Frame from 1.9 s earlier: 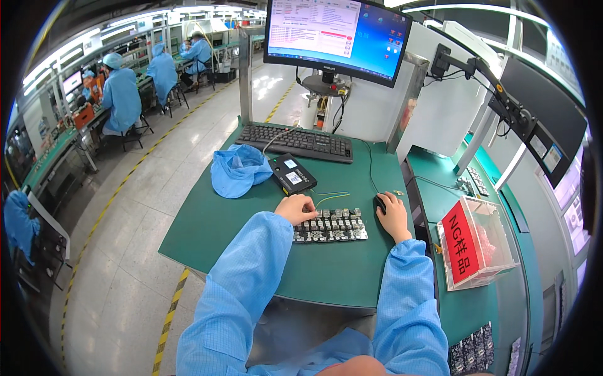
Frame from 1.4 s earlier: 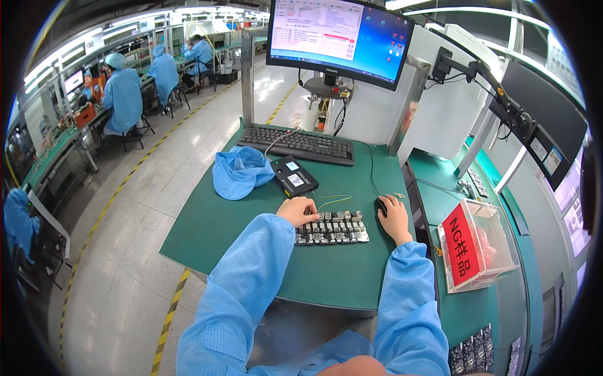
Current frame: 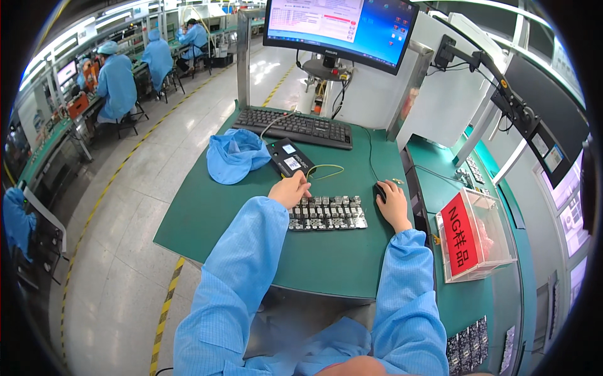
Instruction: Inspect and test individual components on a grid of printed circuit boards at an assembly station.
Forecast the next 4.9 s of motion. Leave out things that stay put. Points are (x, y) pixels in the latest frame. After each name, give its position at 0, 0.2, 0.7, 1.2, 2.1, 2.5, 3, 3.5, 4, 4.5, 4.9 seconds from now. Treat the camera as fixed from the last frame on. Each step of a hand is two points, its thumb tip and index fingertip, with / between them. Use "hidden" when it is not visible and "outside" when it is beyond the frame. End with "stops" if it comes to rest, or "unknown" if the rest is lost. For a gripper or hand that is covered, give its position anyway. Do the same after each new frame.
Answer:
left hand: (307, 186)/(302, 186) (305, 184)/(300, 184) (312, 193)/(306, 193) (313, 198)/(309, 197) (315, 202)/(309, 198) (316, 202)/(312, 192) stops

